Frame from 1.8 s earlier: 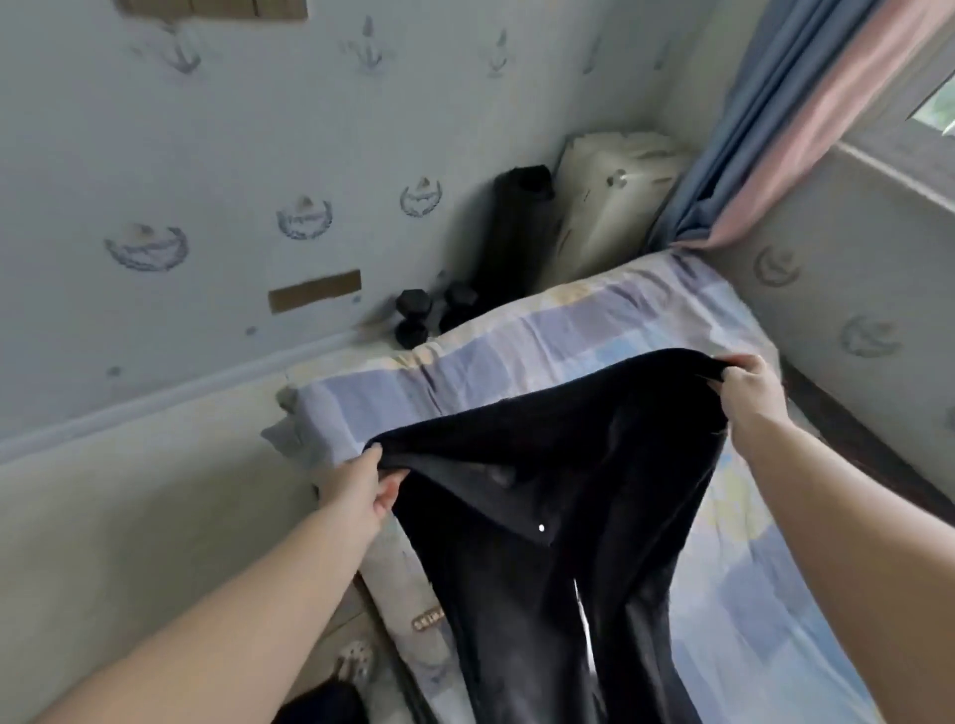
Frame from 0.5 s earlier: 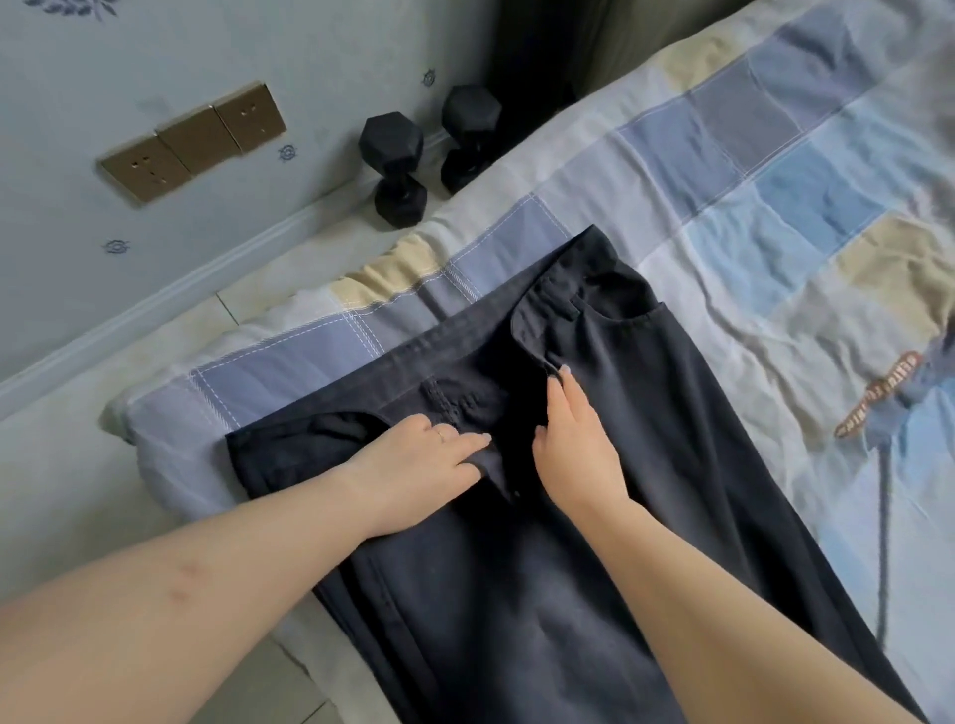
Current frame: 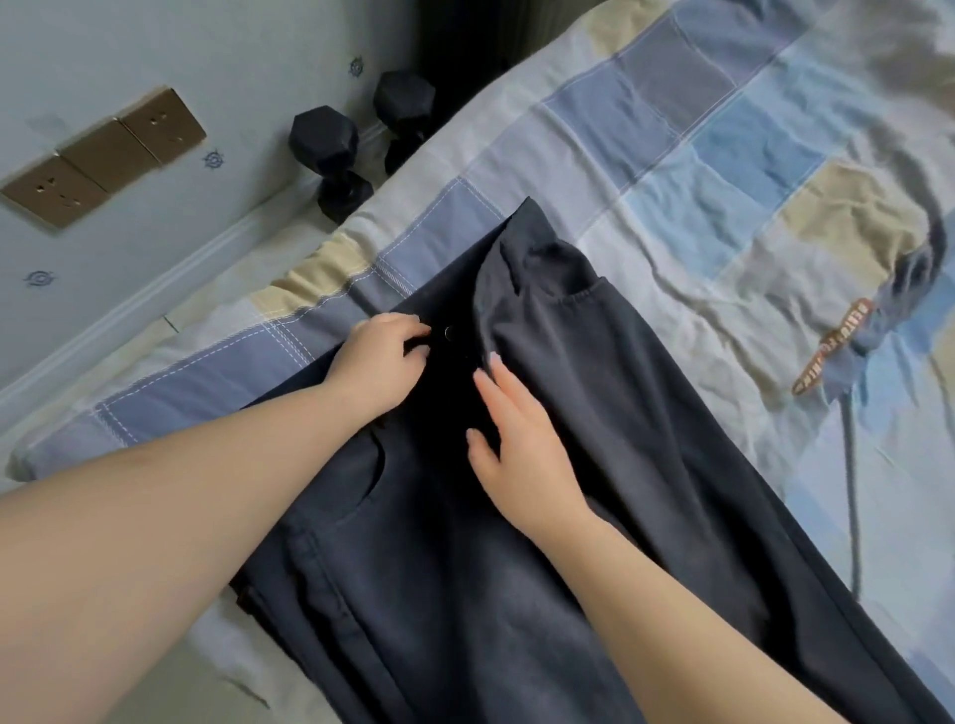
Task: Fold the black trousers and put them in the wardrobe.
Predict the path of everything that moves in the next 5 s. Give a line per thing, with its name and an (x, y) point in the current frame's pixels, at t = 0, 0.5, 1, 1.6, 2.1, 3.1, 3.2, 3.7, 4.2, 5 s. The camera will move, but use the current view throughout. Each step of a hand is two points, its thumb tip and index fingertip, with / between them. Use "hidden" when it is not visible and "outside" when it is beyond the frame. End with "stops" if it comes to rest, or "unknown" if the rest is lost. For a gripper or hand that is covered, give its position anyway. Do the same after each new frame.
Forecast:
black trousers: (522, 552) (535, 578) (608, 610) (608, 610) (775, 648) (882, 711) outside outside outside outside
left hand: (422, 340)/(429, 331) (425, 329)/(427, 308) (697, 491)/(707, 477) outside outside outside outside outside outside outside
right hand: (472, 428)/(475, 365) (496, 474)/(497, 421) (714, 583)/(706, 534) outside outside outside outside outside outside outside

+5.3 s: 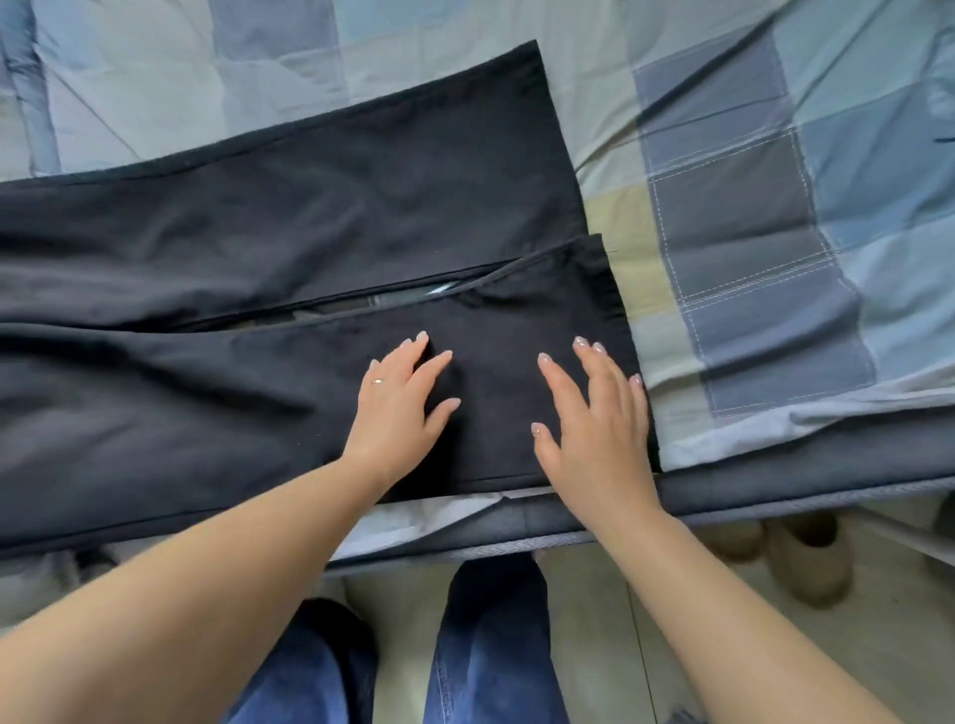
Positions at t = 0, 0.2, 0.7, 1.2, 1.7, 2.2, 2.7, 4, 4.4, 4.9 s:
black trousers: (209, 336) (209, 336) (209, 336) (160, 338) (127, 360) (91, 406) (87, 415) outside (33, 363) (80, 270)
left hand: (451, 399)/(442, 353) (367, 445)/(356, 399) (155, 507)/(155, 494) (116, 532)/(105, 519) outside outside outside outside outside outside
right hand: (540, 423)/(548, 357) (412, 455)/(407, 401) (209, 393)/(208, 357) (205, 336)/(212, 323) (232, 495)/(190, 450) (254, 565)/(216, 522) (228, 611)/(243, 524) (122, 461)/(115, 457) (141, 367)/(155, 386) (147, 117)/(138, 128)

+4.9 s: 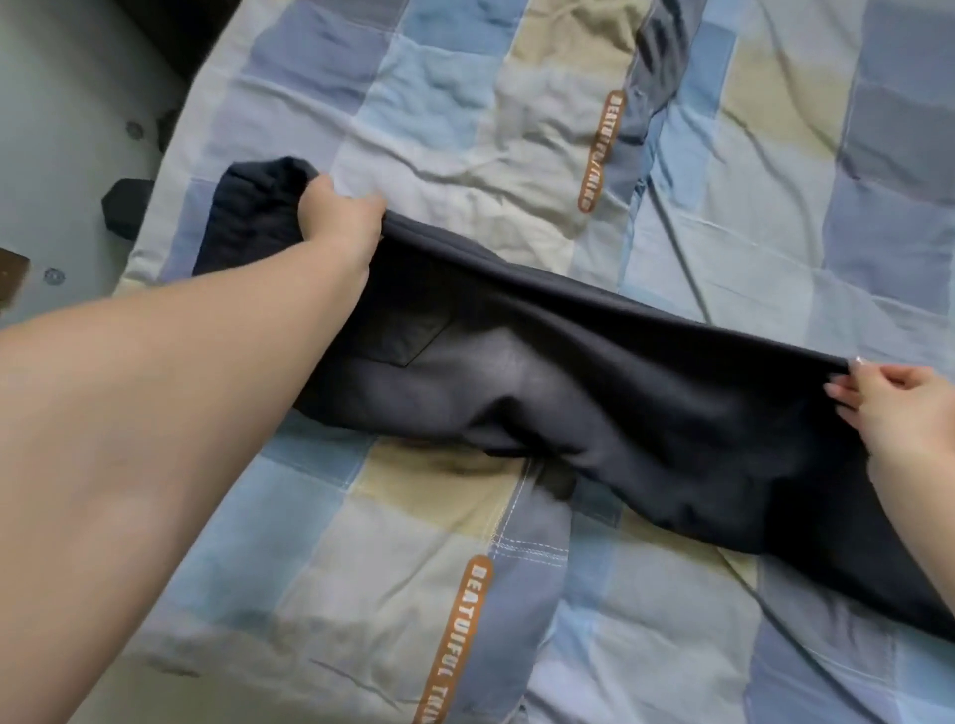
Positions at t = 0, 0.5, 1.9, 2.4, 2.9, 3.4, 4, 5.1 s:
black trousers: (627, 396) (589, 401) (589, 401) (589, 401) (688, 384) (841, 498) (767, 463) (663, 442)
left hand: (377, 198)/(368, 192) (293, 326)/(292, 320) (478, 510)/(486, 516) (882, 597)/(884, 603) outside outside (945, 611)/(948, 552) (728, 566)/(723, 541)
right hand: (859, 354)/(853, 364) (631, 439)/(620, 442) (687, 569)/(681, 564) outside outside outside outside (952, 609)/(953, 626)

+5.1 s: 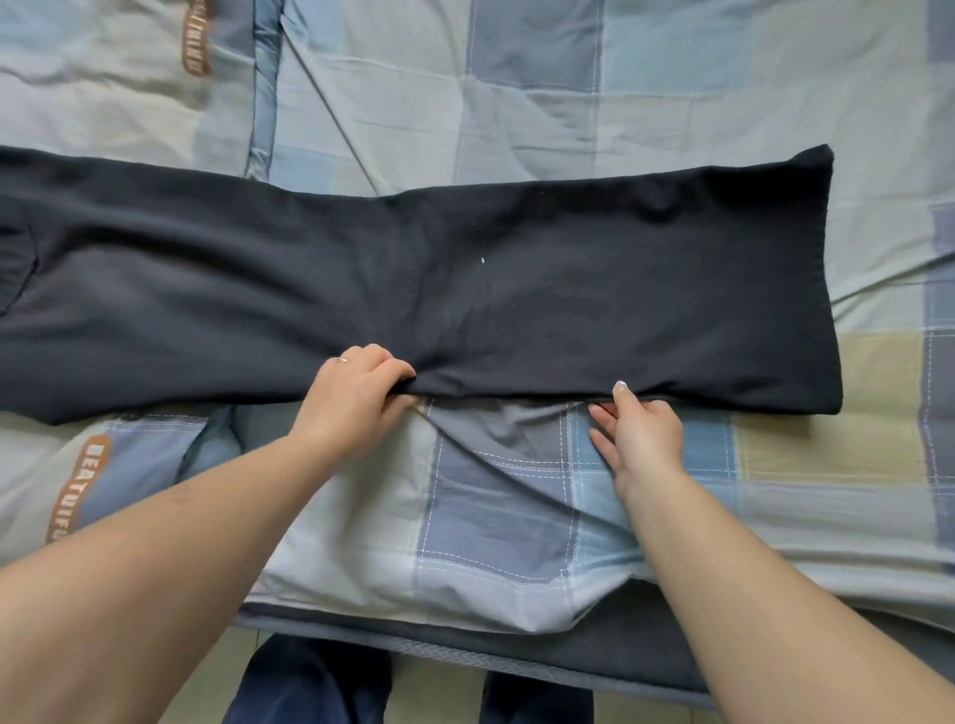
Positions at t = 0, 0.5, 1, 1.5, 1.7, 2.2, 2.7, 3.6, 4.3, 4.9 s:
black trousers: (313, 291) (312, 285) (332, 283) (328, 261) (253, 259) outside outside outside outside outside
left hand: (402, 396)/(401, 375) (531, 344)/(530, 277) (505, 309)/(474, 258) (705, 161)/(705, 217) (591, 223)/(597, 177) (302, 238)/(329, 129) outside outside (7, 307)/outside (125, 314)/(141, 258)
right hand: (620, 381)/(617, 396) (611, 385)/(610, 398) (726, 350)/(729, 381) (635, 322)/(663, 239) (547, 336)/(544, 265) (366, 141)/(303, 144) outside outside (141, 292)/(163, 237) (265, 303)/(290, 302)

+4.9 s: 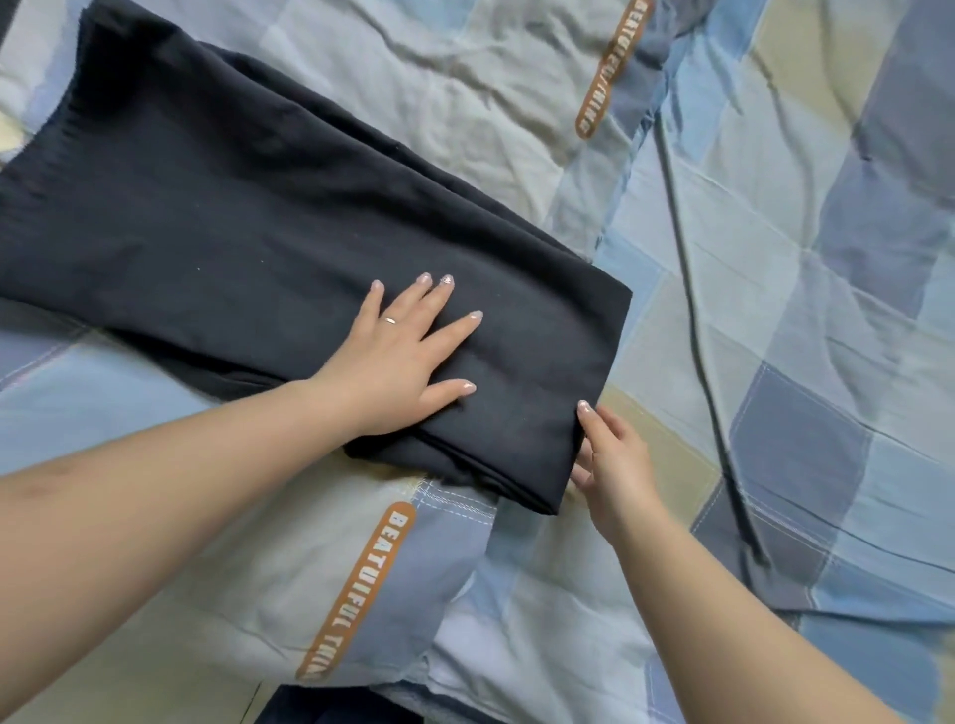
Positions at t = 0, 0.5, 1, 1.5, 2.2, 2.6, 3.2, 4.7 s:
black trousers: (321, 261) (315, 265) (177, 196) (193, 192) (216, 210) (216, 210) (216, 210) (490, 679)
left hand: (468, 382)/(471, 308) (456, 339)/(465, 315) (33, 81)/(179, 119) outside (217, 170)/(224, 85) (210, 171)/(191, 82) (211, 169)/(191, 87) (382, 666)/(376, 547)
right hand: (575, 404)/(574, 399) (556, 341)/(553, 315) (112, 99)/(173, 20) outside/(74, 36) (186, 219)/(211, 138) (213, 230)/(256, 160) (150, 338)/(178, 248) outside/(619, 667)

